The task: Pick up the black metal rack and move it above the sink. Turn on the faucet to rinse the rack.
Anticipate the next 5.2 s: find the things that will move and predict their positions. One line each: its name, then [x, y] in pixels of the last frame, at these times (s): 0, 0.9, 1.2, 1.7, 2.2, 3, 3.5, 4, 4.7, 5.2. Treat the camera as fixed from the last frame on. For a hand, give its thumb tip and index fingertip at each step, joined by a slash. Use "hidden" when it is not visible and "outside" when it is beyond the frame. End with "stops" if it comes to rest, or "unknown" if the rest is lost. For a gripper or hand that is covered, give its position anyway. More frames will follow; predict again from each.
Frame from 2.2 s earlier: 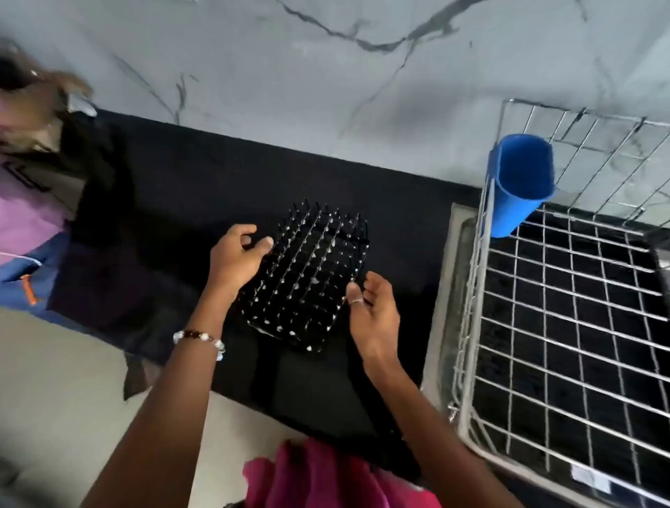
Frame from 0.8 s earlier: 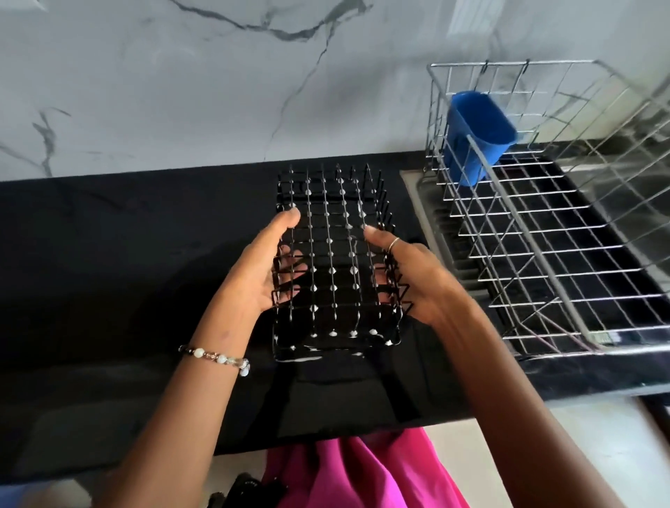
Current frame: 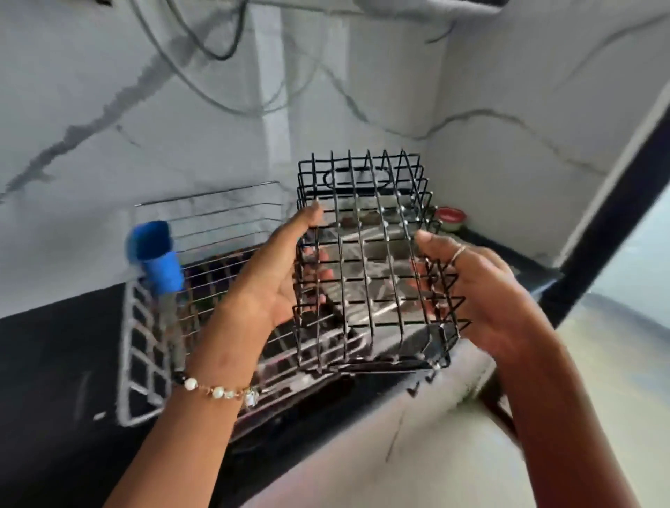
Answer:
black wire rack: [374, 264] [470, 226] [439, 222] [417, 237] [415, 238] [411, 236] [402, 244] stops
chrome faucet handle: hidden [356, 215] [356, 215] [356, 215] [360, 214] [365, 212] [368, 207] stops
left hand: [326, 209]/[330, 230] [449, 198]/[434, 217] [418, 205]/[411, 219] [366, 226]/[366, 200] [365, 222]/[370, 204] [364, 223]/[356, 210] [397, 232]/[377, 254] [398, 236]/[364, 252] [407, 237]/[372, 234] [404, 237]/[366, 229]
right hand: [413, 241]/[406, 258] [488, 212]/[485, 220] [454, 214]/[454, 218] [426, 229]/[425, 234] [423, 230]/[421, 235] [419, 231]/[418, 234] [412, 237]/[408, 239] [387, 198]/[381, 202] stops

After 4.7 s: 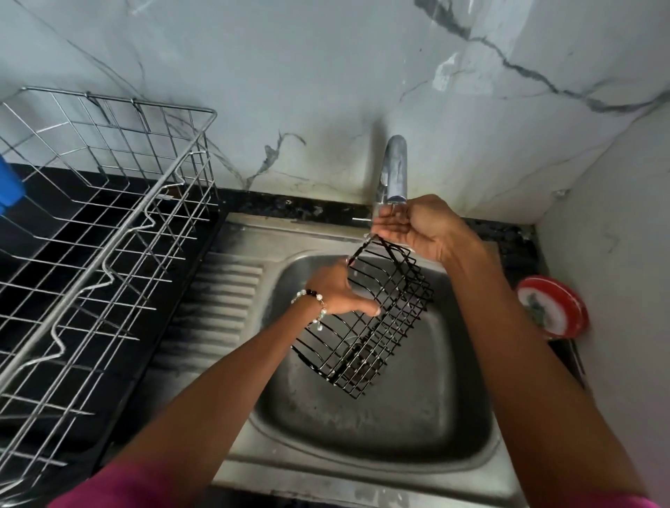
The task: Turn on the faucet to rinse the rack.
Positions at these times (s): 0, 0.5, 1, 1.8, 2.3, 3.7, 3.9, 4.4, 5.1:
black wire rack: [363, 316] [360, 315] [349, 311] [338, 313] [331, 325] [358, 320] [358, 318] [355, 299] [346, 288]
left hand: [385, 313]/[354, 262] [380, 308]/[351, 249] [371, 307]/[343, 259] [351, 285]/[332, 268] [332, 288]/[340, 291] [363, 260]/[367, 265] [356, 262]/[363, 259] [359, 263]/[355, 246] [358, 257]/[348, 248]
right hand: [393, 221]/[378, 221] [394, 226]/[376, 223] [397, 225]/[378, 217] [389, 226]/[368, 223] [394, 238]/[372, 232] [394, 226]/[371, 223] [397, 231]/[376, 225] [405, 238]/[382, 231] [408, 233]/[388, 224]

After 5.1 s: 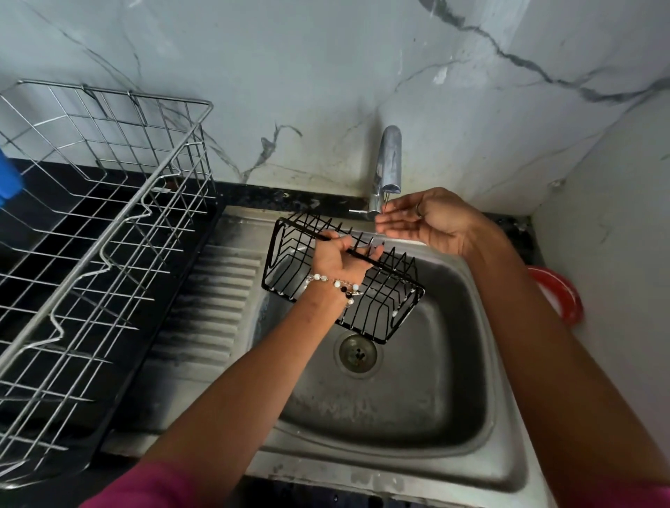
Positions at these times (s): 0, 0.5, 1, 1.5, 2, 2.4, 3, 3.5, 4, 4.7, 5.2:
black wire rack: [342, 278] [330, 260] [333, 240] [331, 243] [310, 222] [304, 221] [333, 239] [354, 272] [363, 304] [369, 308] [374, 293]
left hand: [353, 247]/[343, 238] [345, 240]/[334, 233] [343, 232]/[327, 231] [344, 252]/[324, 237] [323, 241]/[303, 229] [319, 241]/[301, 230] [334, 257]/[315, 220] [342, 282]/[343, 229] [325, 304]/[348, 256] [386, 276]/[327, 250] [378, 279]/[333, 252]
right hand: [403, 222]/[383, 214] [404, 227]/[384, 224] [400, 224]/[376, 216] [403, 227]/[386, 229] [399, 225]/[385, 231] [398, 227]/[379, 229] [393, 205]/[369, 197] [402, 217]/[383, 211] [380, 241]/[390, 230] [373, 261]/[397, 240] [390, 249]/[411, 224]

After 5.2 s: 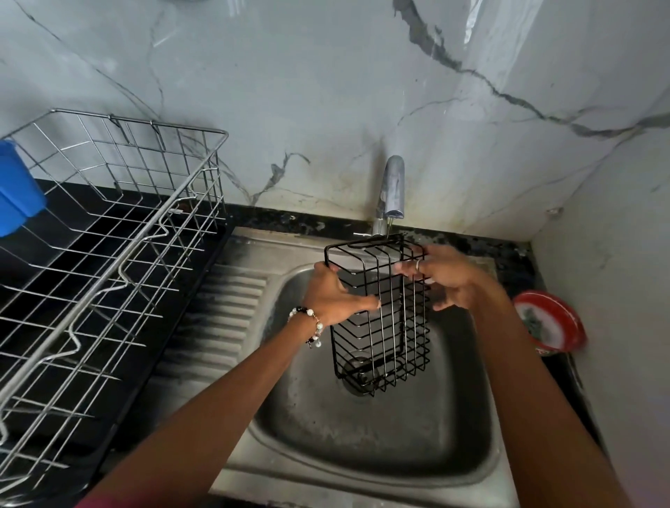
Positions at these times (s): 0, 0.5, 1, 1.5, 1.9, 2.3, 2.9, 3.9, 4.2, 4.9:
black wire rack: [378, 314] [362, 314] [361, 313] [355, 321] [357, 312] [363, 313] [340, 272] [337, 260] [335, 259] [315, 245]
left hand: [382, 300]/[338, 273] [368, 306]/[329, 277] [368, 306]/[331, 273] [364, 299]/[323, 273] [354, 294]/[318, 267] [348, 292]/[319, 272] [320, 275]/[293, 267] [323, 269]/[293, 269] [319, 267]/[288, 265] [303, 249]/[268, 247]
right hand: [394, 271]/[414, 247] [391, 236]/[376, 236] [395, 238]/[379, 237] [398, 238]/[382, 238] [397, 235]/[383, 236] [394, 242]/[373, 241] [392, 237]/[371, 236] [388, 257]/[367, 255] [392, 248]/[376, 247] [388, 254]/[371, 253]

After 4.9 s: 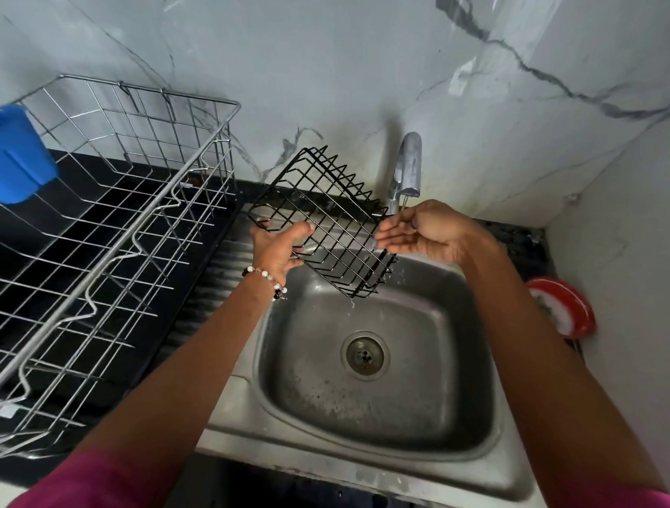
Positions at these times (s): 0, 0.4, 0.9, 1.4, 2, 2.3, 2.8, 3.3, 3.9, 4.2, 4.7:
black wire rack: [326, 223] [325, 220] [325, 218] [333, 222] [347, 255] [378, 264] [383, 255] [375, 267] [380, 279] [376, 282] [371, 272]
left hand: [313, 226]/[278, 224] [312, 222]/[281, 222] [309, 223]/[285, 225] [309, 229]/[293, 229] [317, 273]/[306, 255] [292, 240]/[301, 258] [348, 253]/[340, 257] [339, 263]/[328, 263] [358, 264]/[341, 256] [356, 267]/[339, 256] [348, 259]/[329, 246]
right hand: [401, 234]/[383, 233] [410, 241]/[387, 235] [411, 238]/[390, 234] [425, 224]/[406, 216] [367, 280]/[386, 221] [388, 283]/[385, 221] [404, 279]/[389, 235] [416, 224]/[408, 218] [405, 219]/[386, 220] [402, 222]/[384, 224] [406, 236]/[386, 232]

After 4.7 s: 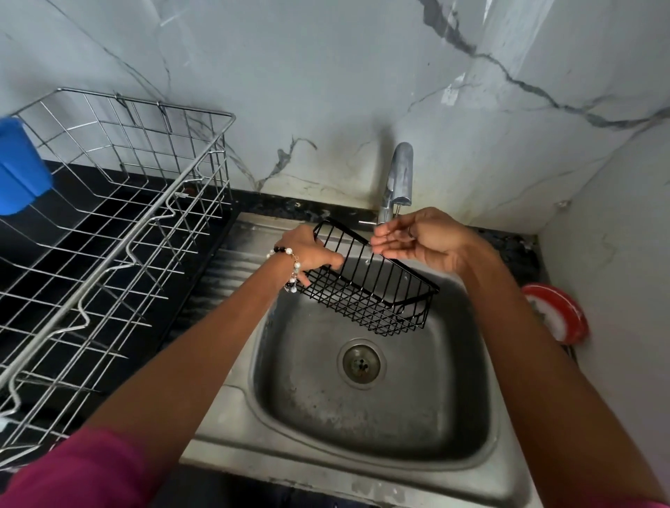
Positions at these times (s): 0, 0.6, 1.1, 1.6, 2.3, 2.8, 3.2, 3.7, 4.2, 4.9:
black wire rack: [365, 280] [347, 266] [341, 263] [357, 275] [360, 282] [357, 289] [365, 300] [364, 299] [358, 288] [377, 303]
left hand: [343, 268]/[324, 255] [311, 258]/[296, 250] [302, 255]/[288, 246] [305, 287]/[304, 293] [368, 292]/[334, 230] [368, 291]/[326, 242] [377, 319]/[353, 248] [375, 318]/[354, 247] [363, 298]/[323, 240] [312, 256]/[310, 267]
right hand: [399, 244]/[379, 240] [399, 236]/[382, 235] [413, 235]/[403, 232] [395, 260]/[398, 230] [375, 264]/[365, 233] [396, 229]/[381, 224] [398, 226]/[382, 221] [410, 229]/[397, 229] [408, 229]/[409, 236] [431, 273]/[423, 272]

